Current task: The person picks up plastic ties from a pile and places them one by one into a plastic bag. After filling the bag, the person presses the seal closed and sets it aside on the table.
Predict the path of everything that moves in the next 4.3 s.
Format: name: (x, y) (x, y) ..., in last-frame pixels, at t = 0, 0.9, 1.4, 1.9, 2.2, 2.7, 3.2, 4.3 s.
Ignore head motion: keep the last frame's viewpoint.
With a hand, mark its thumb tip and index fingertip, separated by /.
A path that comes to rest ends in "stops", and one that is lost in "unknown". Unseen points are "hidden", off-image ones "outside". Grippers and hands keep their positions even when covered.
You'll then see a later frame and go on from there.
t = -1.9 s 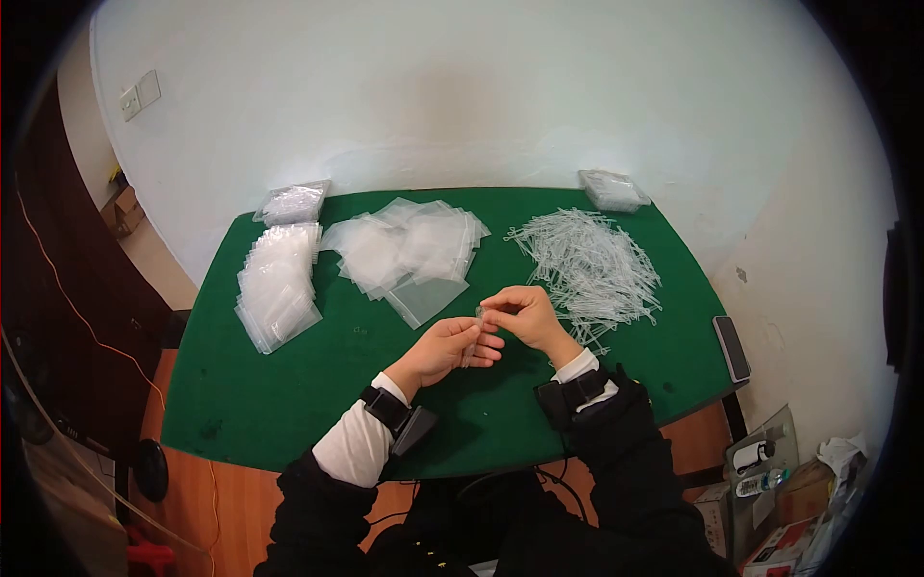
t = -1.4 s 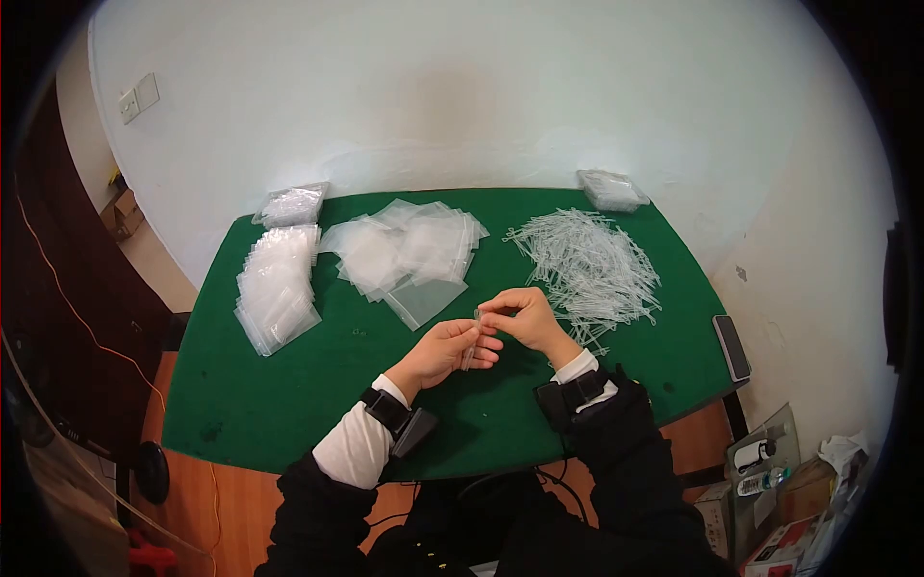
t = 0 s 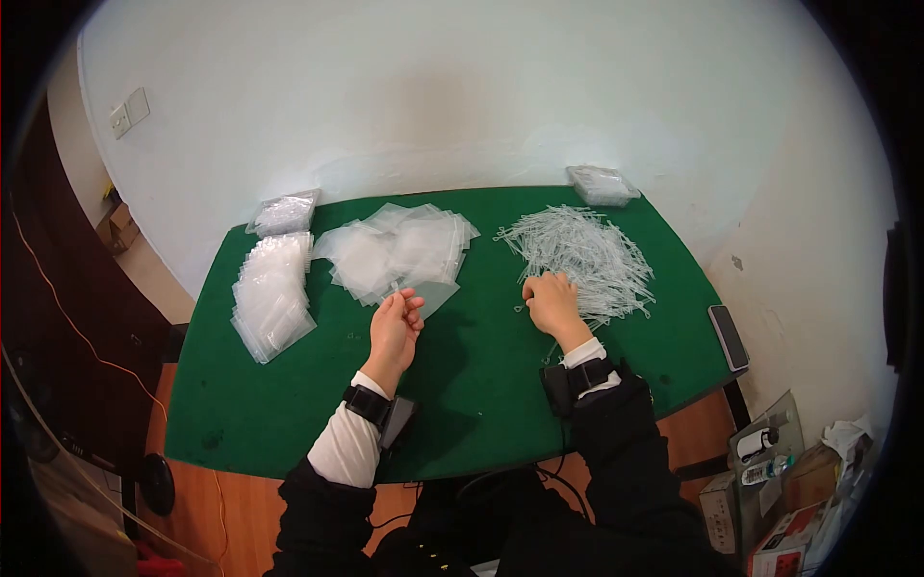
bundle of clear plastic ties: (401, 307) (405, 307) (416, 306) (437, 301) (442, 300) (447, 307) (450, 315) (447, 322)
clear plastic loop tie: hidden (529, 297) (496, 268) (450, 303) (451, 303) (449, 308) (451, 316) hidden
left hand: (397, 291)/(411, 290) (402, 291)/(417, 292) (409, 292)/(424, 292) (428, 294)/(445, 294) (432, 294)/(450, 294) (437, 300)/(455, 295) (445, 305)/(459, 304) (447, 310)/(458, 319)
right hand: (532, 300)/(529, 299) (549, 287)/(547, 288) (518, 281)/(516, 278) (466, 309)/(466, 322) (464, 309)/(467, 326) (456, 320)/(462, 341) (453, 329)/(454, 345) (564, 350)/(562, 315)

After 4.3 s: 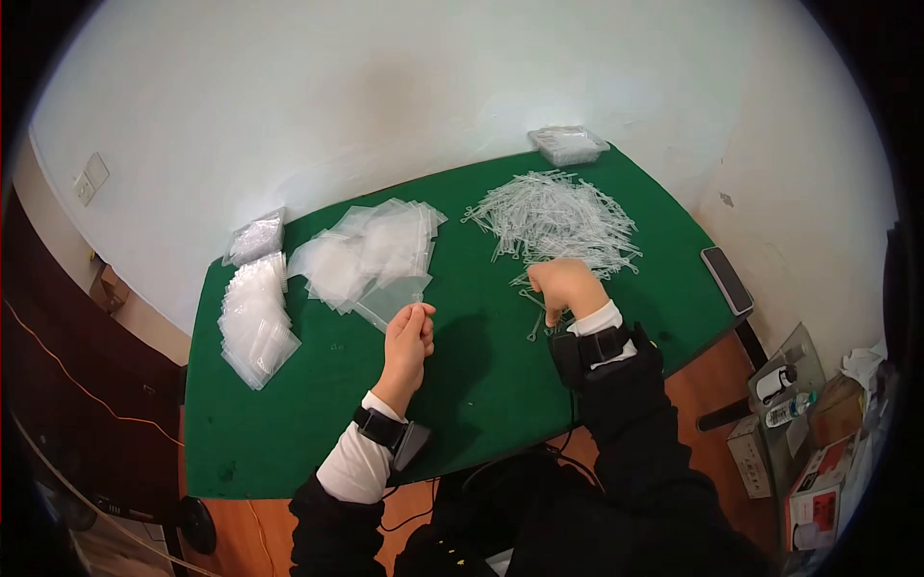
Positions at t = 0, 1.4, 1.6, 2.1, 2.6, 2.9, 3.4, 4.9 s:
bundle of clear plastic ties: (420, 317) (417, 315) (419, 315) (422, 316) (423, 314) (424, 315) (420, 314) (390, 303)
small cluster of clear plastic ties: (546, 307) (548, 285) (545, 273) (546, 280) (560, 272) (540, 269) hidden hidden
clear plastic loop tie: hidden hidden hidden hidden hidden hidden (511, 275) (475, 296)
right hand: (551, 323)/(543, 287) (569, 306)/(559, 309) (552, 271)/(540, 273) (536, 275)/(524, 281) (593, 277)/(586, 283) (554, 247)/(547, 250) (537, 264)/(534, 261) (496, 287)/(503, 284)

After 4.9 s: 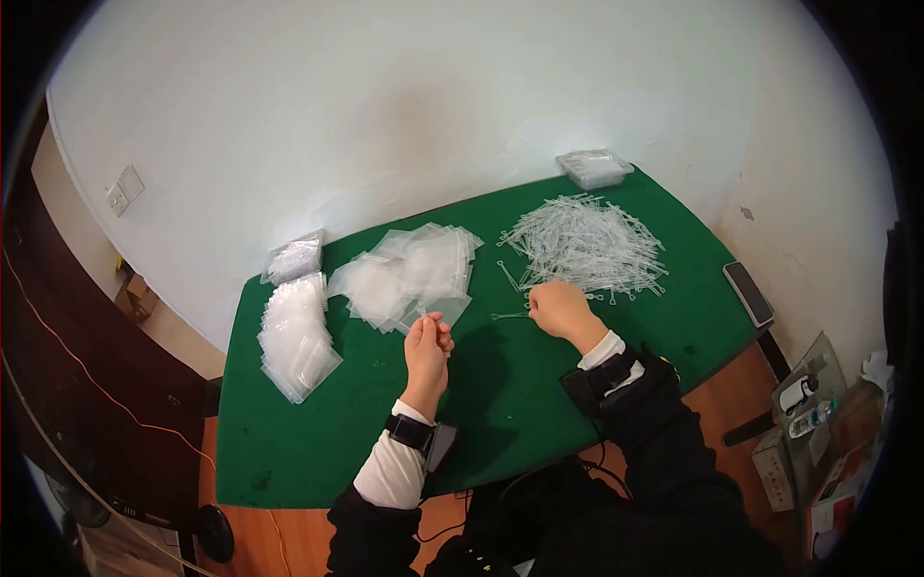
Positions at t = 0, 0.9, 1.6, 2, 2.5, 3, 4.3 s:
bundle of clear plastic ties: (433, 323) (461, 322) (448, 326) (450, 326) (472, 330) (485, 342) (461, 333)
clear plastic loop tie: (513, 316) (463, 324) hidden hidden hidden hidden hidden
left hand: (428, 316)/(441, 314) (451, 318)/(467, 311) (437, 316)/(452, 311) (438, 314)/(453, 310) (469, 326)/(483, 326) (487, 332)/(502, 334) (459, 324)/(474, 326)
right hand: (533, 308)/(539, 305) (478, 339)/(480, 345) (481, 349)/(479, 353) (483, 361)/(470, 359) (492, 323)/(489, 321) (491, 323)/(489, 319) (517, 294)/(517, 291)

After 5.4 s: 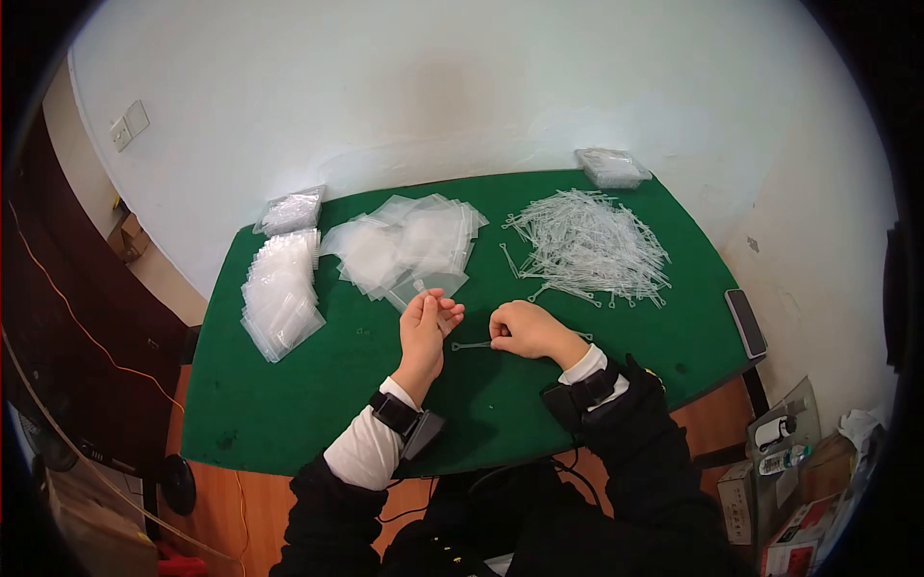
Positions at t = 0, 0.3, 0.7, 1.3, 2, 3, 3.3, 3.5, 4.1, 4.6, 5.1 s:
bundle of clear plastic ties: (432, 304) (420, 307) (456, 298) (468, 305) (446, 307) (425, 302) (436, 304) (438, 304) (427, 302) (460, 304) (461, 305)
clear plastic loop tie: (475, 345) (471, 324) (462, 299) (469, 304) hidden hidden hidden hidden hidden hidden hidden
clear plastic loop tie: (576, 333) (576, 333) (576, 333) (576, 333) (576, 333) (531, 329) (515, 327) (492, 310) (497, 308) (471, 305) (471, 304)
left hand: (429, 294)/(442, 292) (413, 290)/(424, 285) (447, 296)/(463, 290) (464, 302)/(480, 297) (440, 291)/(453, 291) (422, 293)/(435, 292) (434, 295)/(446, 294) (438, 297)/(450, 296) (425, 293)/(437, 291) (455, 298)/(470, 296) (455, 299)/(470, 297)
right hand: (496, 346)/(501, 337) (489, 332)/(495, 325) (481, 309)/(482, 311) (477, 320)/(479, 319) (485, 320)/(486, 316) (544, 323)/(547, 318) (507, 310)/(506, 308) (509, 292)/(509, 291) (523, 305)/(526, 304) (477, 321)/(473, 325) (473, 321)/(473, 333)

